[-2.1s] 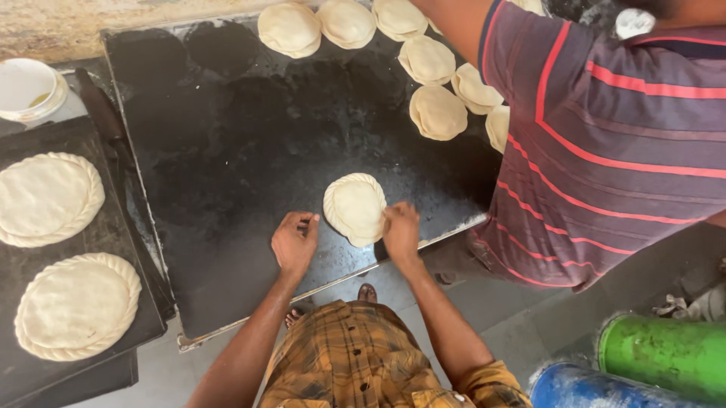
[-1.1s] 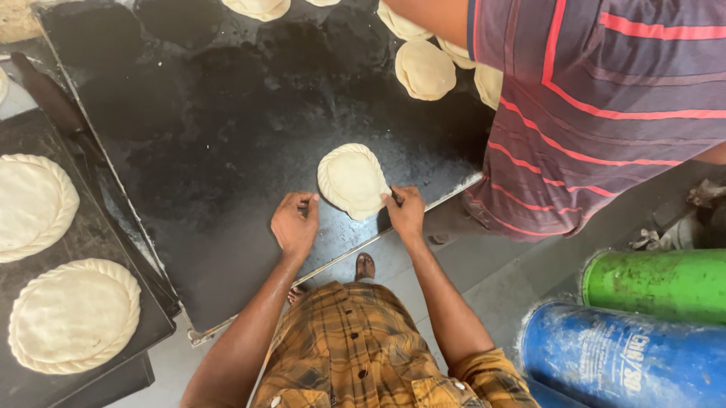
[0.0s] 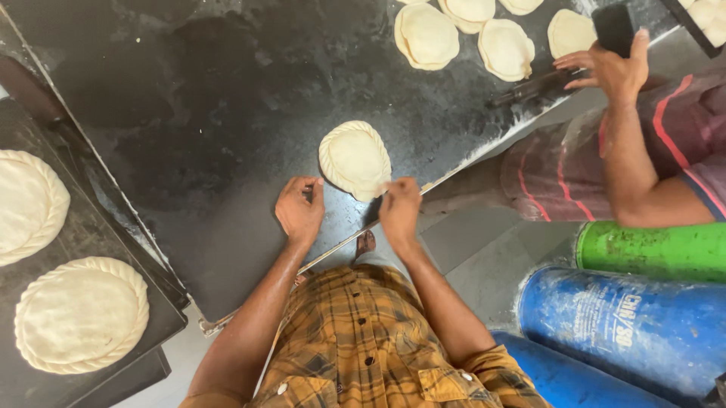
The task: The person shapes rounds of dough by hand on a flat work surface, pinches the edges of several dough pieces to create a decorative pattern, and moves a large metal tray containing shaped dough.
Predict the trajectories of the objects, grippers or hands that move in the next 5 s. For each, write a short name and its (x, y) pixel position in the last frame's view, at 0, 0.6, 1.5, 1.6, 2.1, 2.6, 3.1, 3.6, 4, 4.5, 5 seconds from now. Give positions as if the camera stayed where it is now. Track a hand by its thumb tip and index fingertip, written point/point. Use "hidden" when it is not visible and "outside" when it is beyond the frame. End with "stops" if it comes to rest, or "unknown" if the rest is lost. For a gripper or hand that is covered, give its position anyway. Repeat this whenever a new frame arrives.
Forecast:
dough round with braided edge: (355, 160) (355, 156) (354, 150) (364, 141) (374, 133) (373, 131) (371, 129) stops
left hand: (319, 181)/(316, 184) (318, 169)/(311, 164) (345, 143)/(333, 125) (348, 142)/(326, 125) (336, 143)/(327, 138) stops
right hand: (386, 196)/(386, 184) (372, 209)/(374, 185) (361, 142)/(374, 117) (369, 124)/(376, 103) (403, 113)/(404, 104) (408, 116)/(410, 106) (412, 123)/(407, 115) (409, 136)/(399, 125) (402, 132)/(403, 125) (401, 136)/(408, 129) (402, 138)/(402, 134)

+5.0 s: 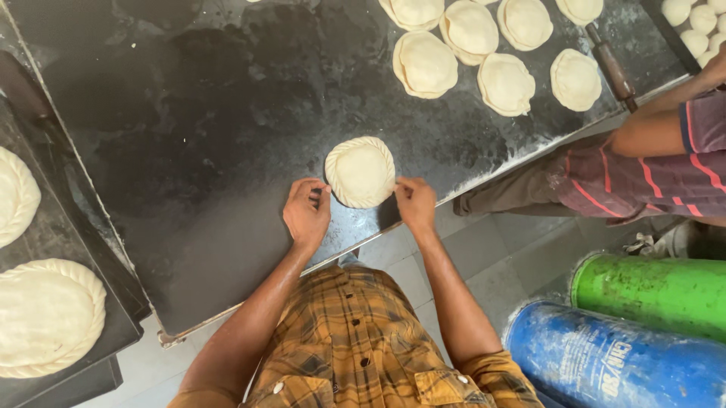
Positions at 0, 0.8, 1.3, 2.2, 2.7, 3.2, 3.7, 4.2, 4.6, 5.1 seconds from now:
dough round with braided edge: (360, 171) (362, 170) (363, 166) (370, 172) (367, 173) (377, 169) (372, 167) (372, 174) (381, 167) (378, 169)
left hand: (328, 188)/(323, 186) (330, 188)/(325, 188) (334, 187)/(329, 185) (351, 182)/(345, 154) (328, 176)/(329, 164) (323, 171)/(331, 157) (325, 170)/(330, 161) (328, 171)/(330, 168) (329, 163)/(335, 162) (361, 171)/(342, 151)
right hand: (393, 186)/(394, 182) (407, 197)/(398, 191) (397, 194)/(389, 189) (368, 234)/(372, 166) (349, 220)/(355, 154) (336, 225)/(342, 158) (347, 241)/(362, 176) (348, 195)/(368, 142) (345, 210)/(352, 150) (361, 239)/(364, 185)

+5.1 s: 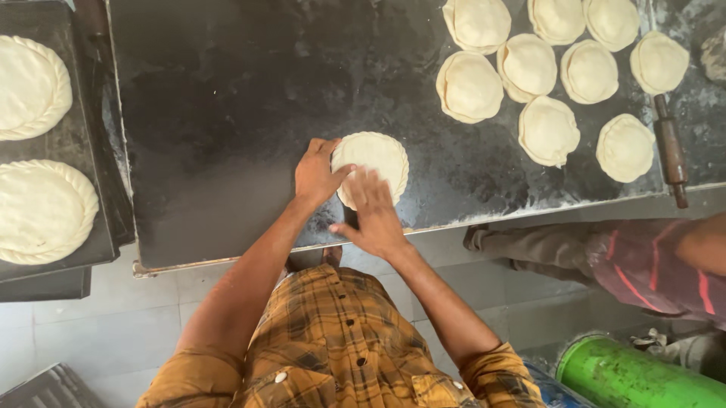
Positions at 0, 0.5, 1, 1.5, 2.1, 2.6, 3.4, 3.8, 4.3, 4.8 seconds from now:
dough round with braided edge: (370, 170) (373, 181) (376, 190) (387, 203) (1, 179) outside outside outside outside outside
dark metal tray of shaped dough: (32, 150) (32, 150) (32, 150) (32, 150) (32, 150) (32, 150) (32, 150) outside outside outside
left hand: (351, 166)/(338, 141) (369, 165)/(353, 142) (379, 181)/(376, 150) (372, 223)/(376, 203) outside outside outside outside outside outside
right hand: (331, 232)/(349, 181) (387, 171)/(406, 148) (393, 177)/(405, 165) (409, 233)/(417, 183) outside outside outside (167, 147)/(197, 142) (183, 106)/(207, 109) (114, 131)/(145, 135)

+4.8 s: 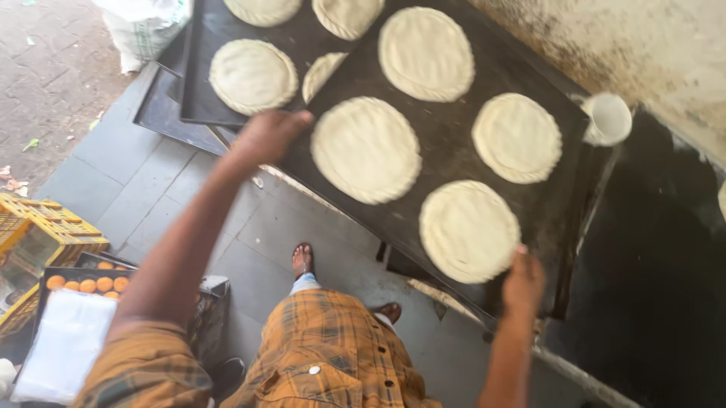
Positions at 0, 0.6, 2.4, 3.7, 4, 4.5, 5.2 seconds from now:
dough round with braided edge: (365, 150) (237, 78) hidden hidden hidden hidden hidden
dark metal tray of shaped dough: (442, 142) (300, 67) hidden hidden hidden hidden hidden
left hand: (305, 117)/(295, 132) (178, 52)/(171, 71) (359, 237)/(346, 229) (706, 340)/(685, 324) outside/(725, 339) (675, 403)/(681, 372) outside/(710, 391)
right hand: (523, 246)/(515, 251) (378, 134)/(382, 148) (547, 320)/(545, 326) outside outside outside outside/(716, 392)

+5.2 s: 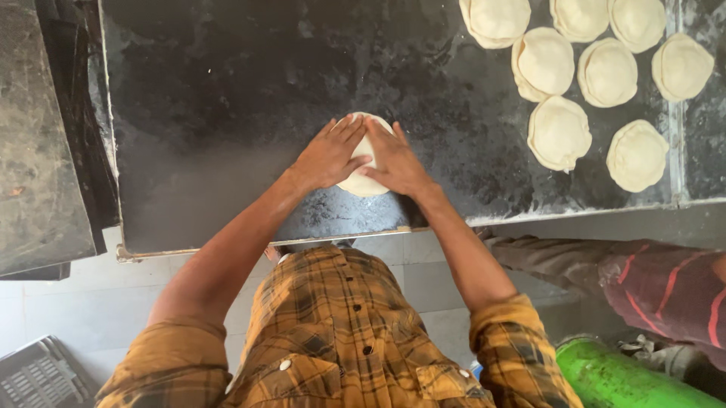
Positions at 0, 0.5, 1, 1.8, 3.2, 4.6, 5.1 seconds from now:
plain layered dough round: (365, 154) (358, 157) (359, 148) (350, 146) (353, 149) (357, 142) (355, 143)
left hand: (369, 161)/(364, 120) (338, 211)/(333, 165) (343, 220)/(341, 177) (351, 213)/(350, 173) (386, 138)/(389, 139) (309, 124)/(306, 116) (307, 122)/(304, 117)
right hand: (363, 174)/(373, 118) (379, 223)/(387, 172) (352, 246)/(365, 189) (357, 214)/(384, 161) (387, 150)/(389, 145) (389, 160)/(395, 154) (392, 169)/(394, 159)

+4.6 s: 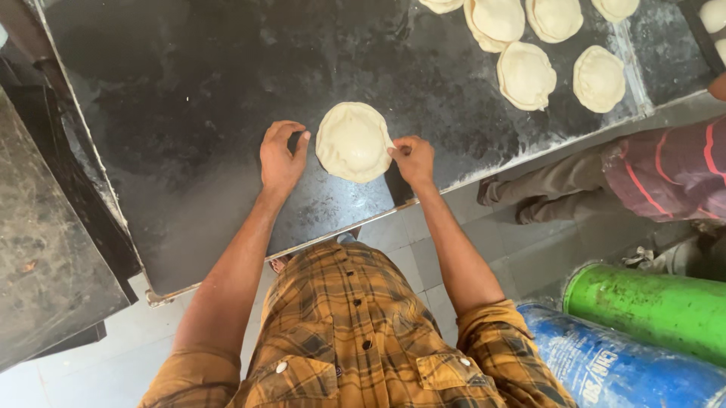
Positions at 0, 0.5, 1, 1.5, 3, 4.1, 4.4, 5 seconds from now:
plain layered dough round: (354, 142) (353, 143) (347, 141) (347, 140) (348, 141) (360, 154) (364, 160) (363, 159)
left hand: (305, 137)/(301, 130) (304, 135)/(300, 131) (303, 136)/(300, 133) (303, 137)/(299, 135) (305, 138)/(302, 139) (364, 133)/(351, 120) (359, 151)/(352, 128) (323, 168)/(316, 166)
right hand: (389, 152)/(394, 144) (394, 160)/(394, 149) (382, 177)/(377, 162) (377, 179)/(378, 164) (374, 182)/(382, 170) (375, 153)/(386, 147) (379, 167)/(397, 148) (400, 150)/(404, 142)

